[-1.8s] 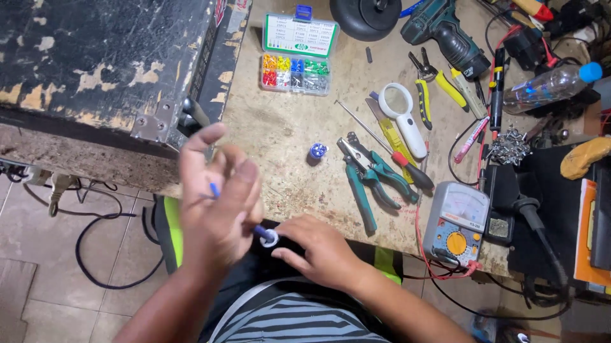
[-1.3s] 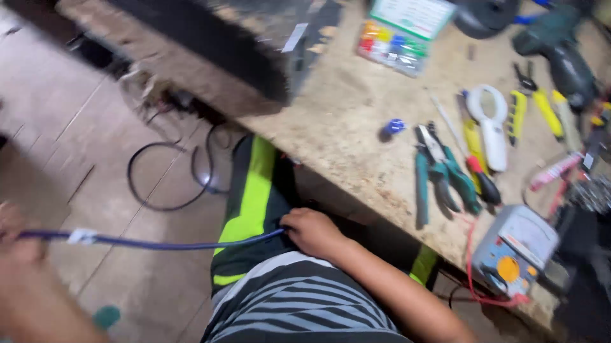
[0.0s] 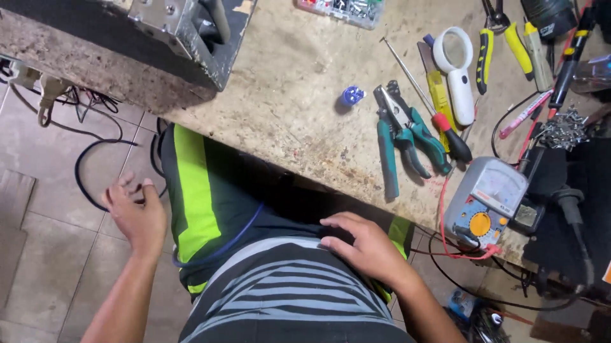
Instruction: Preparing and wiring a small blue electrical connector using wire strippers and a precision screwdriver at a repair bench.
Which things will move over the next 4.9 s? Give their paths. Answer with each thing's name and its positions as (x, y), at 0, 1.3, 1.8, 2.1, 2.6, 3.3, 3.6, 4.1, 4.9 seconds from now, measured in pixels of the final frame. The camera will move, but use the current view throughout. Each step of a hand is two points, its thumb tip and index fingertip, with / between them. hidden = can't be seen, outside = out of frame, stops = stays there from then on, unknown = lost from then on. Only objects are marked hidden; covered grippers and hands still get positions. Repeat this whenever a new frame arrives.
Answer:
small blue connector: (352, 96) (352, 96) (352, 96) (352, 96) (352, 96) (348, 100) (346, 102) (345, 106) (347, 107)
red and black screwdriver: (438, 118) (447, 115) (423, 129) (438, 105) (426, 100) stops
dark metal tweezers: hidden hidden hidden hidden hidden outside (481, 96) (411, 107) (404, 114)
left hand: (153, 184)/(137, 180) (351, 48)/(357, 22) (351, 57)/(356, 44) (344, 67)/(345, 55) (342, 64)/(350, 53) (364, 110)/(361, 85) (364, 115)/(350, 90) (362, 115)/(346, 95) (358, 115)/(346, 97)
right hand: (325, 240)/(321, 222) (437, 126)/(447, 118) (415, 141)/(422, 129) (428, 120)/(435, 109) (548, 59)/(552, 67) (609, 37)/outside (465, 93)/(470, 88) (397, 104)/(398, 101) (381, 106)/(389, 102)

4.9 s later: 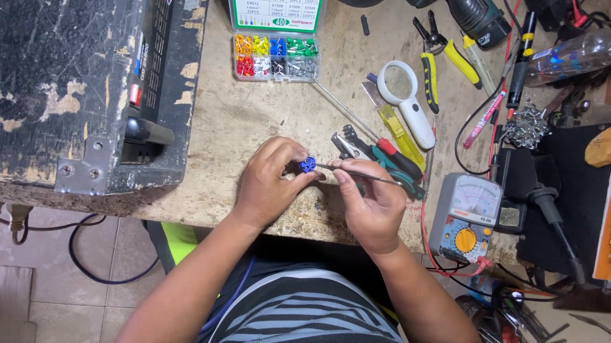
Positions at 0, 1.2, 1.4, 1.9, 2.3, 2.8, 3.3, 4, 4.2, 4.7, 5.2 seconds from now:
dark metal tweezers: (358, 174) (320, 220) (324, 225) (377, 165) (370, 157) stops
left hand: (318, 174)/(302, 162) (317, 172)/(305, 157) (317, 172)/(305, 156) (319, 173)/(307, 158) (320, 174)/(309, 159) (320, 174)/(309, 159) (319, 174)/(315, 156) stops
right hand: (335, 170)/(342, 166) (317, 211)/(307, 203) (319, 213)/(309, 206) (367, 163)/(369, 157) (362, 155)/(362, 152) stops

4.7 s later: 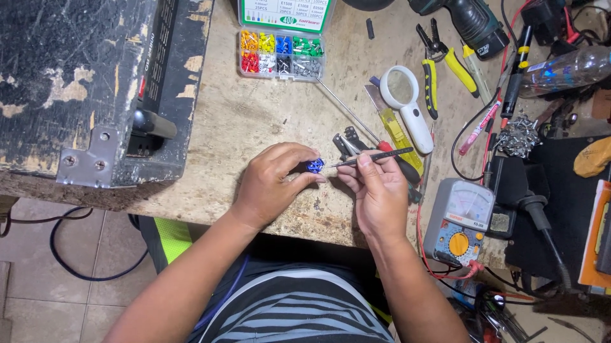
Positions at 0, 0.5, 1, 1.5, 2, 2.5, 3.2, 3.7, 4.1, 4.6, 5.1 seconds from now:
red and black screwdriver: (383, 146) (383, 146) (383, 146) (383, 146) (383, 146) (383, 146) (389, 151) (460, 223) (412, 233) (497, 278) (472, 267)
dark metal tweezers: (369, 158) (369, 156) (372, 158) (371, 157) (370, 159) (378, 64) (362, 92) stops
left hand: (323, 174)/(320, 157) (324, 174)/(319, 157) (324, 175)/(319, 158) (325, 175)/(316, 160) (324, 177)/(314, 160) (312, 181)/(298, 146) (285, 127)/(281, 122) (266, 138)/(274, 123) (273, 168)/(275, 163) (292, 183)/(298, 180) (303, 187)/(310, 192)
right hand: (364, 155)/(363, 152) (361, 153)/(361, 151) (363, 156)/(364, 153) (362, 156)/(363, 153) (362, 158)/(363, 153) (378, 96)/(387, 80) (404, 167)/(408, 160) (504, 238)/(551, 219) (395, 246)/(395, 224) (411, 252)/(425, 246) (395, 243)/(406, 237)

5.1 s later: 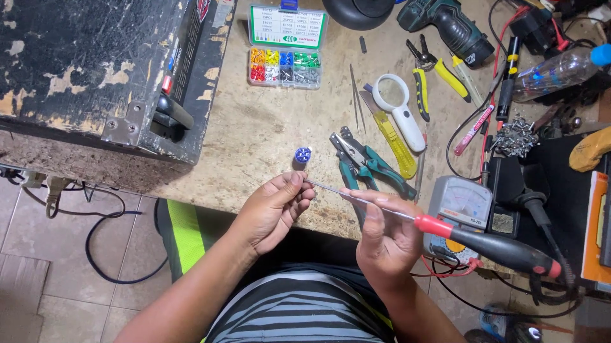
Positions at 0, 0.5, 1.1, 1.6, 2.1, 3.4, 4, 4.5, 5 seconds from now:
red and black screwdriver: (433, 226) (428, 226) (434, 176) (405, 161) (405, 157) (404, 129) (415, 125) (424, 68) (410, 110)
left hand: (299, 176)/(307, 182) (305, 182)/(313, 188) (309, 183)/(298, 169) (309, 165)/(300, 144) (309, 164)/(301, 145) (307, 163)/(304, 147) (307, 164)/(303, 147) (277, 196)/(251, 163) (150, 335)/(170, 339)
right hand: (369, 211)/(377, 203) (363, 209)/(366, 200) (365, 170)/(368, 165) (348, 155)/(348, 152) (347, 154)/(349, 149) (339, 141)/(346, 135) (340, 137)/(343, 131) (393, 122)/(391, 114) (415, 137)/(415, 121)

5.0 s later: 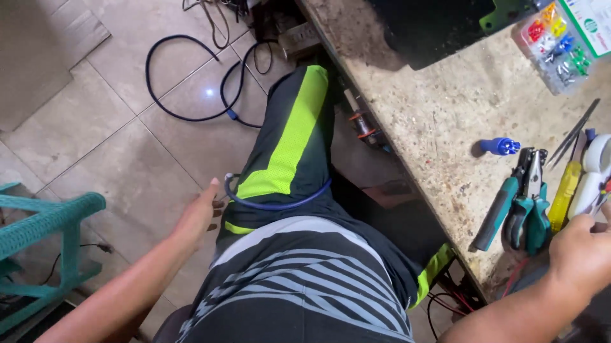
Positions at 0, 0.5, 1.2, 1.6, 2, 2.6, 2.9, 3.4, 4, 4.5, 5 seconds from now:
small blue connector: (500, 147) (500, 147) (500, 147) (500, 147) (502, 146) (501, 153) (500, 153) (496, 152) (489, 162) (480, 158) (480, 163)
blue cable with white collar: (277, 206) (207, 185) (438, 201) (485, 173) (516, 154) (494, 149) (492, 149) (472, 138) (481, 149) (492, 152) (501, 163)
red and black screwdriver: (603, 191) outside stops
left hand: (215, 179)/(220, 194) (208, 181)/(211, 165) (379, 221)/(392, 208) (493, 190)/(513, 172) (524, 164)/(541, 152) (509, 157)/(513, 148) (507, 158)/(510, 149) (501, 143)/(506, 136) (505, 153)/(506, 146) (512, 157)/(516, 148) (508, 166)/(516, 162)
right hand: (592, 218)/(606, 205) outside (486, 210)/(465, 204) (502, 189)/(508, 177) (503, 156)/(530, 145) (505, 160)/(536, 147) (504, 160)/(533, 148) (503, 160)/(535, 142) (488, 167)/(517, 149) (479, 162)/(504, 146) (483, 164)/(499, 154)

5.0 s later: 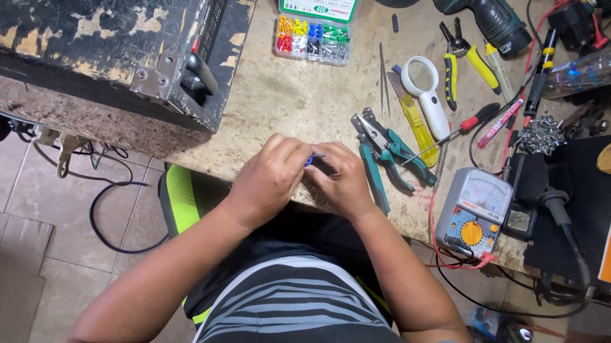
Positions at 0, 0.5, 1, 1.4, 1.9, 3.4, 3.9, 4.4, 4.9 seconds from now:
small blue connector: (309, 160) (314, 160) (320, 162) (318, 162) (317, 164) (319, 161) (318, 161) (319, 156) (320, 152)
red and black screwdriver: (468, 125) (468, 125) (459, 132) (494, 94) (474, 108) (419, 151) (413, 146) (402, 144) (407, 141)
right hand: (302, 165)/(305, 151) (304, 166)/(306, 150) (437, 130)/(460, 122) (485, 124)/(501, 114) (507, 130)/(477, 103) (431, 156)/(535, 130) (412, 145)/(560, 119) (361, 150)/(373, 136) (361, 147)/(362, 130)

